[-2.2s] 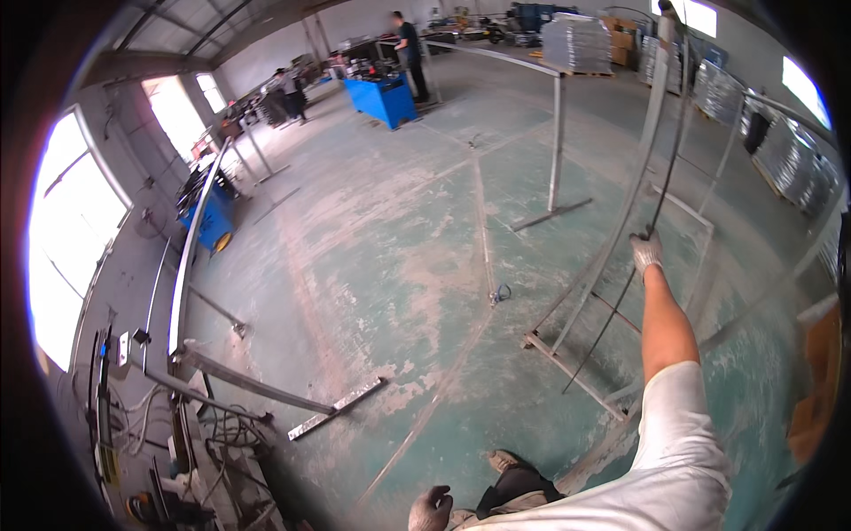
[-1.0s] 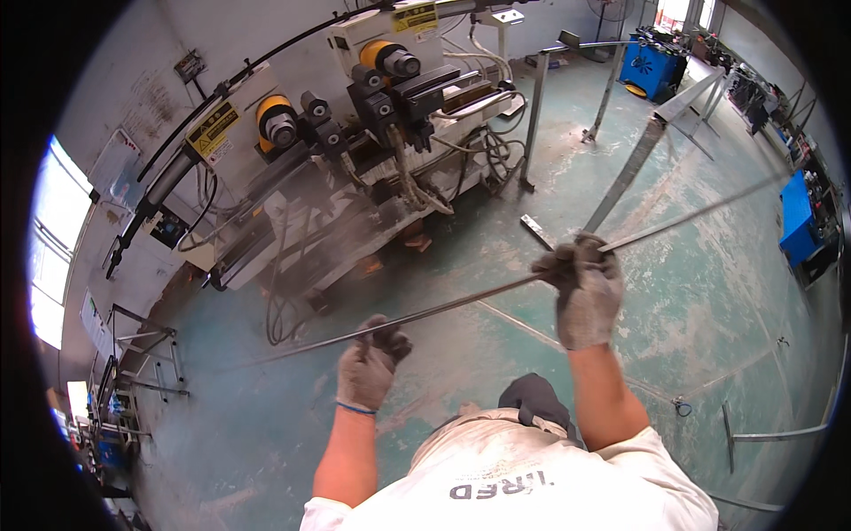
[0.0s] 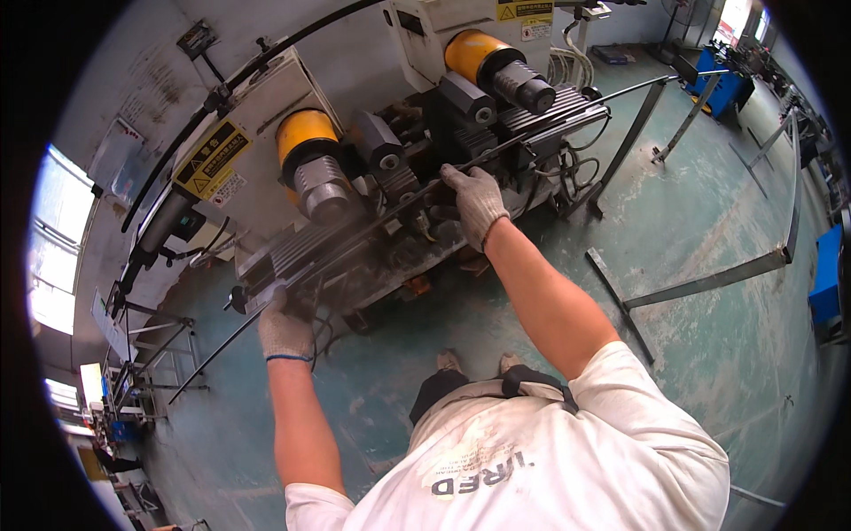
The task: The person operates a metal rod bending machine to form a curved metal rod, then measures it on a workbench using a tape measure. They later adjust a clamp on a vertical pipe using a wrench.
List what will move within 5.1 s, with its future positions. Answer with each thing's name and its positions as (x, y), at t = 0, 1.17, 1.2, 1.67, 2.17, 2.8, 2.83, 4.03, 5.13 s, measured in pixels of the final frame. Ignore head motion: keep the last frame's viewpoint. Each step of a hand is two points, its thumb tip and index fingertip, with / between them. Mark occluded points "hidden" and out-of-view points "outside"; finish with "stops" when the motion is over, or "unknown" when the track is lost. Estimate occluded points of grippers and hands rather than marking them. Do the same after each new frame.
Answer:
long thin metal rod: (419, 195) (422, 174) (423, 174) (433, 170) (446, 161) (432, 171) (430, 172) (431, 170) (443, 167)
left hand: (278, 289)/(286, 277) (387, 245)/(385, 229) (388, 246)/(386, 230) (401, 263)/(400, 247) (421, 322)/(418, 312) (425, 333)/(426, 328) (426, 334)/(426, 328) (433, 357)/(434, 350) (412, 381)/(412, 378)
right hand: (446, 166)/(445, 172) (451, 147)/(450, 158) (453, 147)/(452, 157) (439, 154)/(447, 159) (430, 166)/(435, 165) (432, 162)/(432, 164) (431, 161)/(434, 164) (418, 204)/(416, 163) (502, 314)/(503, 303)

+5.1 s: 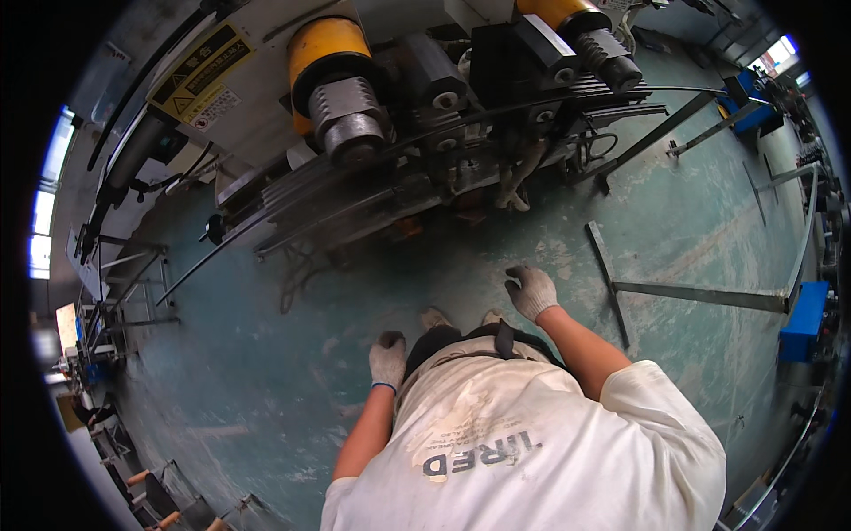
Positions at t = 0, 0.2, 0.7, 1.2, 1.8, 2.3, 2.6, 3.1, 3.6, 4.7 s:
left hand: (400, 338)/(400, 334) (388, 345)/(388, 341) (426, 400)/(425, 397) (444, 300)/(444, 297) (455, 275)/(456, 271) (458, 277)/(459, 273) (464, 274)/(464, 270) (461, 273)/(461, 270) (461, 274)/(461, 270) (445, 218)/(443, 210)
right hand: (508, 282)/(510, 269) (500, 306)/(504, 296) (528, 352)/(531, 349) (477, 261)/(481, 243) (458, 214)/(471, 201) (465, 215)/(481, 204) (470, 219)/(487, 211) (487, 218)/(491, 196) (484, 228)/(492, 215) (479, 224)/(488, 218)

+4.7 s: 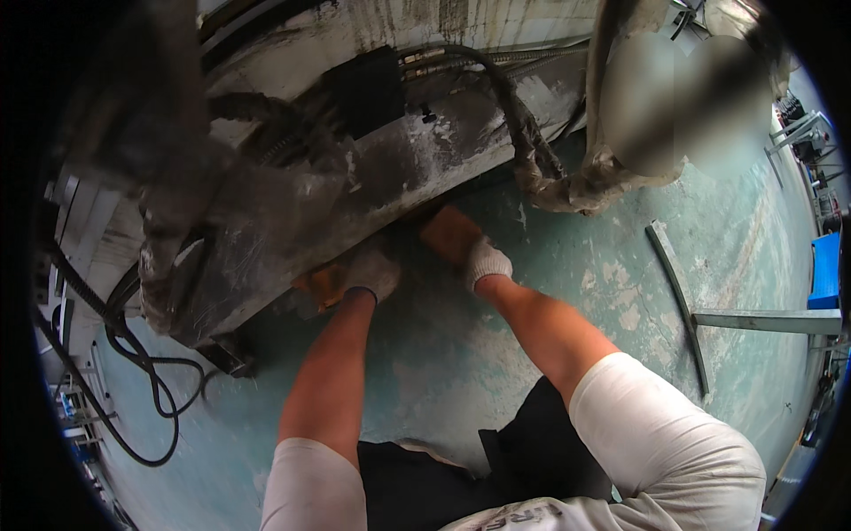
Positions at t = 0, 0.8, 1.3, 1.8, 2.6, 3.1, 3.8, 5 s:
red brick: (452, 235) (449, 234) (442, 228) (436, 231) (435, 230) (435, 227) (427, 233) (438, 229)
orange foot pedal: (323, 285) (323, 285) (323, 285) (335, 286) (355, 285) (393, 274) (393, 280) (407, 267)
left hand: (392, 261)/(387, 245) (372, 254)/(368, 250) (377, 278)/(374, 268) (332, 304)/(323, 295) (352, 304)/(339, 292) (389, 284)/(377, 284) (384, 291)/(376, 296) (401, 299)/(395, 299)
right hand: (465, 260)/(479, 244) (462, 265)/(480, 243) (448, 283)/(476, 229) (442, 280)/(468, 237) (443, 249)/(453, 250) (429, 243)/(452, 232) (431, 235)/(448, 185) (432, 265)/(456, 220)

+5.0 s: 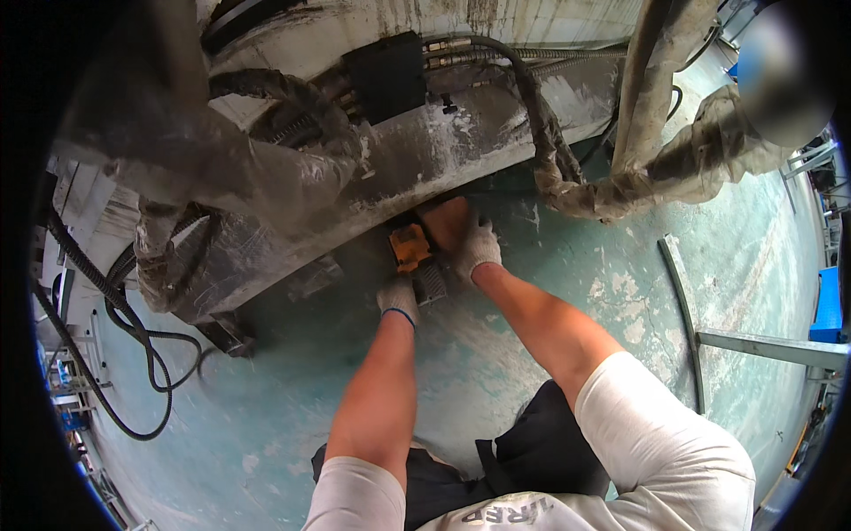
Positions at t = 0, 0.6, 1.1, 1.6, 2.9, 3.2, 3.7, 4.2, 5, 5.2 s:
left hand: (406, 291)/(400, 290) (410, 283)/(406, 292) (368, 296)/(367, 285) (361, 277)/(356, 252) (426, 369)/(427, 367) (480, 506)/(476, 496) outside outside outside outside
right hand: (441, 259)/(469, 215) (439, 337)/(437, 325) (421, 303)/(419, 289) (477, 263)/(487, 252) (473, 322)/(484, 317) (543, 472)/(545, 447) (739, 487)/(740, 461) (699, 523)/(705, 500) (765, 439)/(757, 411) (763, 439)/(760, 420)

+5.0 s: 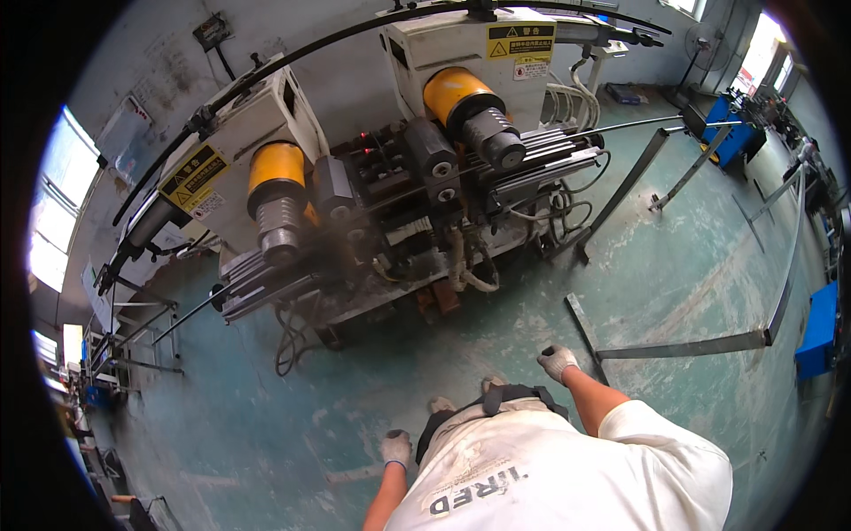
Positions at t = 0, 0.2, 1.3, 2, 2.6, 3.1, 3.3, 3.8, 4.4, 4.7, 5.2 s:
left hand: (404, 432)/(404, 431) (428, 439)/(424, 437) (394, 437)/(392, 435) (306, 379)/(308, 380) (165, 167)/(161, 181) (157, 111)/(157, 118) (158, 111)/(159, 119) (160, 116)/(156, 125) (160, 156)/(159, 159) (161, 156)/(156, 162) (157, 146)/(144, 153)
right hand: (538, 360)/(544, 355) (561, 373)/(568, 369) outside (482, 338)/(487, 323) (482, 273)/(483, 264) outside outside outside outside outside outside

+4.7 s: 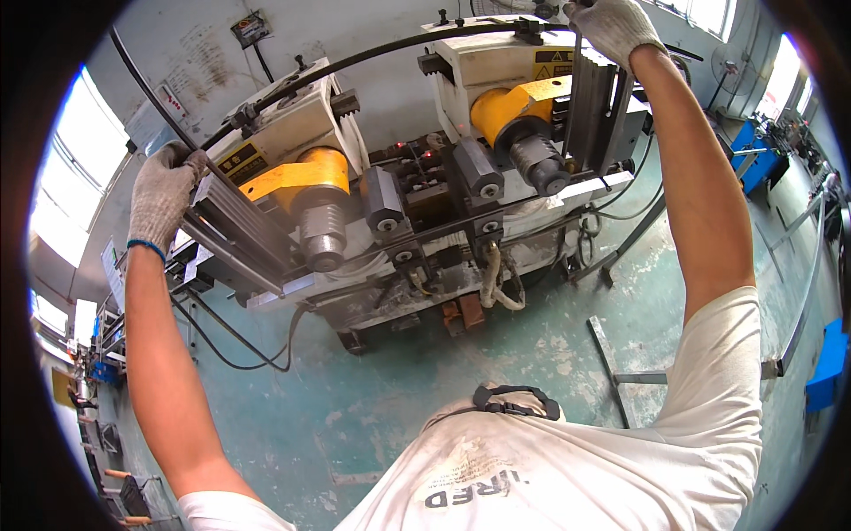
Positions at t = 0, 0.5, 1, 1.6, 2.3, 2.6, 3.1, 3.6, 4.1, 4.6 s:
long thin metal rod: (441, 227) (444, 224) (454, 234) (612, 434) (759, 395) (803, 321) (798, 288) (787, 280) (790, 275) (797, 273)
left hand: (202, 153)/(195, 158) (198, 142)/(182, 147) (160, 144)/(158, 154) (416, 364)/(427, 359) (766, 358)/(759, 353) (801, 318)/(800, 311) (795, 309)/(796, 307) (780, 311)/(778, 309) (786, 315)/(785, 310) (787, 311)/(786, 306)
right hand: outside/(584, 12) (568, 4)/(581, 12) outside/(592, 10) unknown

